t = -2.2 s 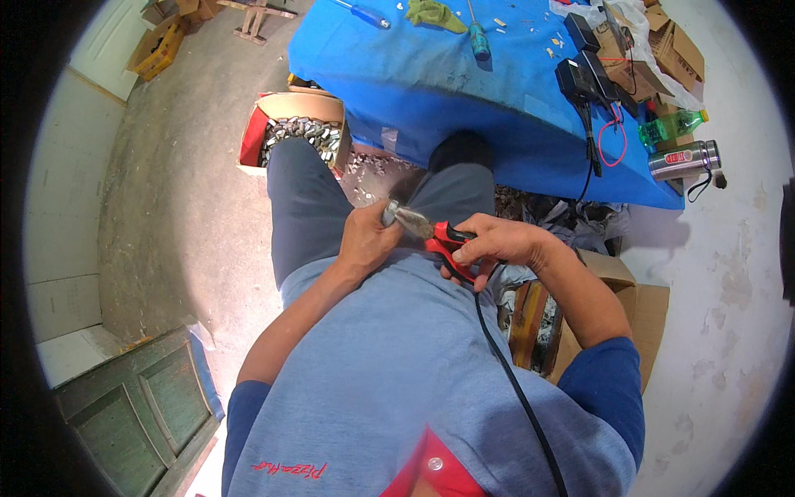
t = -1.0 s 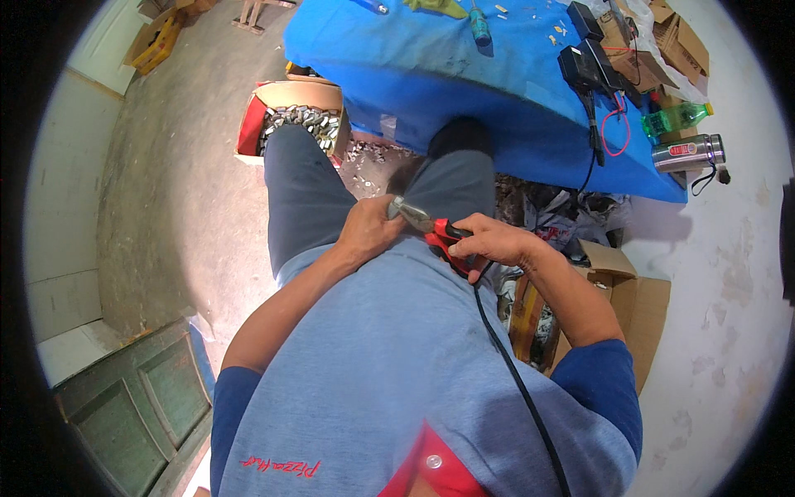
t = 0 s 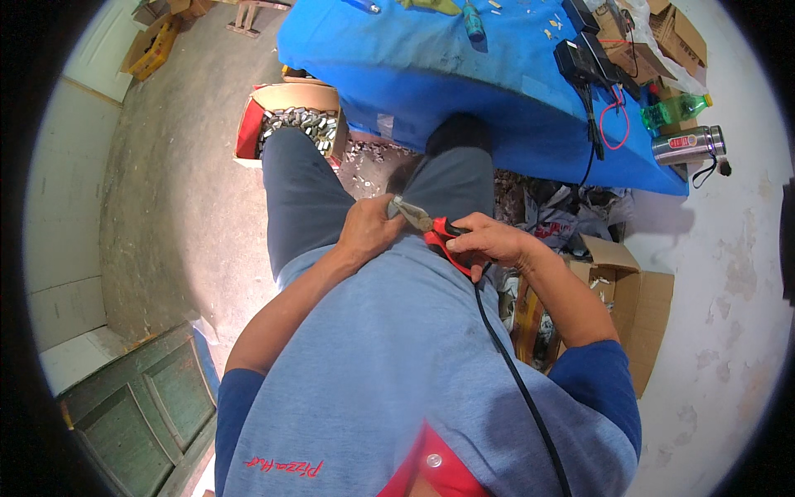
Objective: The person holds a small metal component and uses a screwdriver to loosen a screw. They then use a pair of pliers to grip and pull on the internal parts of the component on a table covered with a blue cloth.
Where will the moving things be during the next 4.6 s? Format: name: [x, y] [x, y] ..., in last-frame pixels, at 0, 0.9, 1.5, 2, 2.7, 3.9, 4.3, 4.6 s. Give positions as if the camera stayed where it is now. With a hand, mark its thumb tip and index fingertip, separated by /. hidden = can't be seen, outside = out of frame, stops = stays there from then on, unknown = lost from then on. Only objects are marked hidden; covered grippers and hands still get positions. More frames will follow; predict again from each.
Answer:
red and black pliers: [436, 231] [434, 230] [430, 227] [411, 204] [423, 207] [436, 206] [441, 211] [442, 215]
small metal component: [393, 207] [391, 209] [387, 207] [370, 194] [380, 195] [389, 200] [391, 203] [395, 209]
left hand: [400, 213]/[396, 209] [397, 214]/[391, 209] [395, 211]/[386, 207] [383, 195]/[381, 199] [390, 196]/[383, 199] [395, 201]/[386, 200] [398, 208]/[387, 206] [400, 214]/[391, 210]
right hand: [447, 246]/[446, 253] [442, 246]/[437, 251] [429, 242]/[436, 251] [415, 219]/[423, 205] [428, 230]/[432, 221] [447, 221]/[444, 227] [457, 228]/[453, 232] [457, 229]/[460, 239]

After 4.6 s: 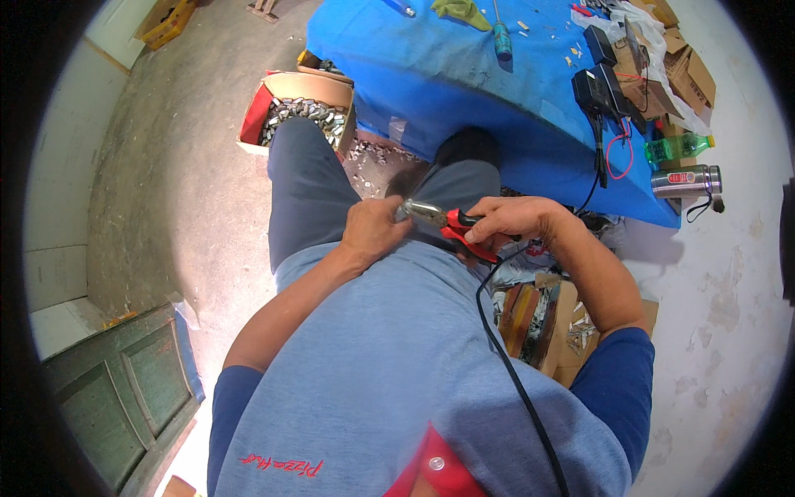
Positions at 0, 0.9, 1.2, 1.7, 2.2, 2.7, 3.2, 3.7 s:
red and black pliers: [451, 224] [431, 226] [419, 204] [432, 203] [417, 204] [415, 208] [419, 211] [422, 210]
small metal component: [402, 212] [391, 207] [375, 200] [376, 195] [381, 193] stops
left hand: [406, 219]/[398, 213] [397, 217]/[388, 215] [392, 207]/[391, 209] [391, 199]/[388, 208] [393, 194]/[384, 197] [394, 195]/[382, 197] [400, 204]/[402, 205] [394, 197]/[388, 203]
right hand: [465, 239]/[465, 249] [438, 243]/[446, 235] [430, 222]/[436, 204] [431, 224]/[427, 225] [424, 226]/[427, 209] [424, 229]/[429, 213] [427, 231]/[421, 217] [433, 234]/[424, 216]

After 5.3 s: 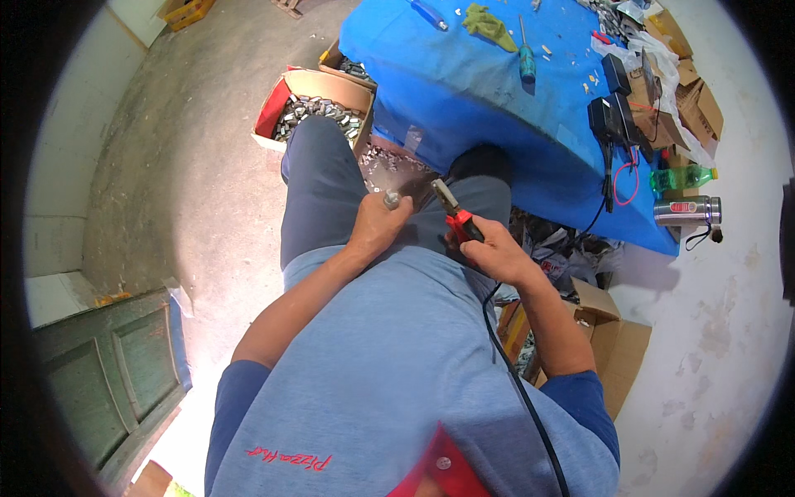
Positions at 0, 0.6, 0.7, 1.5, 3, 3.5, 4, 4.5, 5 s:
red and black pliers: [458, 220] [450, 214] [443, 234] [455, 214] [431, 224] [436, 226] [433, 225] stops
small metal component: [391, 200] [402, 208] [402, 211] [406, 214] [399, 199] stops
left hand: [406, 198]/[397, 217] [422, 217]/[409, 229] [423, 218]/[409, 230] [422, 222]/[408, 234] [408, 199]/[403, 201] [409, 205]/[402, 207] [408, 205]/[408, 203] [404, 206]/[404, 204] [411, 205]/[405, 207]
right hand: [468, 246]/[455, 230] [453, 238]/[444, 221] [454, 252]/[445, 243] [461, 243]/[455, 225] [442, 251]/[443, 221] [448, 252]/[442, 230] [445, 250]/[448, 214] [443, 252]/[442, 230] [447, 245]/[447, 232]

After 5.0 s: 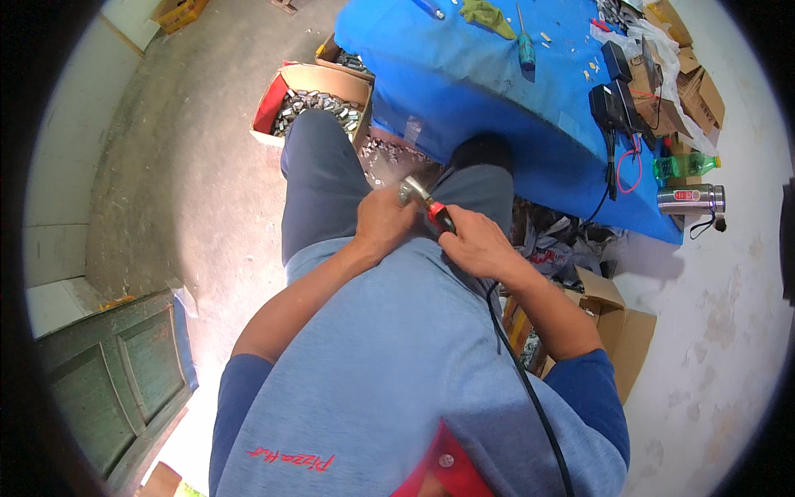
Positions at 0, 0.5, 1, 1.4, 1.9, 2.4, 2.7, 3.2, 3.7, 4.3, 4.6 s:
red and black pliers: [435, 210] [467, 183] [431, 175] [426, 189] [423, 192] [438, 188] [457, 196] [457, 223] [448, 229] stops
small metal component: [405, 193] [379, 187] [409, 210] [410, 215] [410, 219] [411, 214] [397, 205] [397, 207] [397, 210] [401, 220] [401, 213]
left hand: [413, 196]/[407, 198] [399, 184]/[392, 197] [427, 222]/[423, 222] [430, 228]/[430, 224] [431, 235]/[428, 227] [420, 220]/[411, 218] [424, 203]/[414, 223] [419, 210]/[415, 223] [419, 219]/[430, 218] [421, 229]/[426, 229] [428, 224]/[436, 225]
right hand: [450, 235]/[450, 222] [464, 201]/[462, 196] [424, 206]/[422, 185] [417, 216]/[420, 191] [418, 218]/[420, 193] [425, 210]/[432, 194] [459, 220]/[443, 208] [482, 240]/[450, 240] [480, 238]/[446, 249] [477, 247]/[452, 260] [464, 255]/[451, 257]

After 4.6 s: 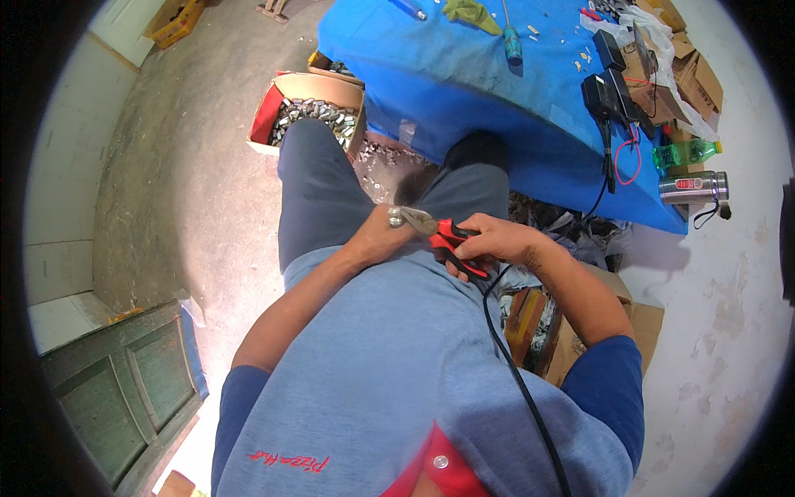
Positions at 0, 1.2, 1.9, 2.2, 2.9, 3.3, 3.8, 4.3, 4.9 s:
red and black pliers: [442, 234] [449, 243] [455, 243] [450, 241] [451, 245] [454, 244] [447, 244] [454, 244] [459, 245]
small metal component: [395, 217] [403, 230] [404, 223] [402, 225] [402, 230] [403, 232] [399, 229] [409, 228] [411, 229]
left hand: [422, 228]/[430, 228] [425, 238]/[428, 239] [424, 230]/[426, 235] [422, 230]/[422, 236] [420, 234]/[417, 236] stops
right hand: [458, 257]/[446, 259] [469, 256]/[451, 269] [479, 258]/[456, 265] [475, 255]/[453, 265] [474, 254]/[455, 268] [477, 254]/[462, 266] [466, 258]/[463, 268] [478, 263]/[464, 273] [483, 261]/[464, 269]

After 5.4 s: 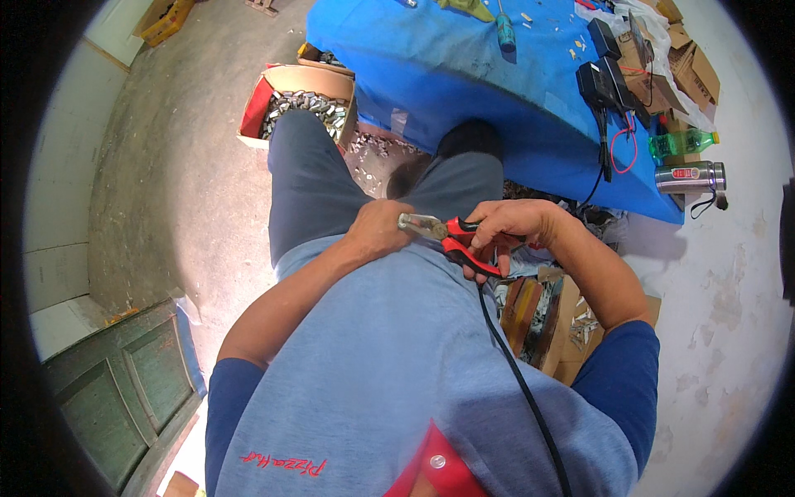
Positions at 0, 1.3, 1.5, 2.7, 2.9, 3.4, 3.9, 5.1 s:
red and black pliers: [452, 235] [453, 209] [444, 210] [430, 209] [431, 208] [432, 207] [431, 207] [430, 214]
small metal component: [404, 221] [391, 207] stops
left hand: [413, 225]/[405, 224] [414, 212]/[398, 229] [415, 211]/[403, 227] [415, 213]/[421, 211] [414, 214]/[422, 211] [416, 207]/[421, 208] [413, 206]/[417, 208] [412, 209]/[414, 213]
right hand: [478, 248]/[460, 259] [467, 234]/[455, 222] [463, 232]/[452, 198] [446, 232]/[440, 193] [447, 231]/[438, 193] [447, 233]/[441, 189] [445, 233]/[440, 190] [440, 236]/[438, 207]

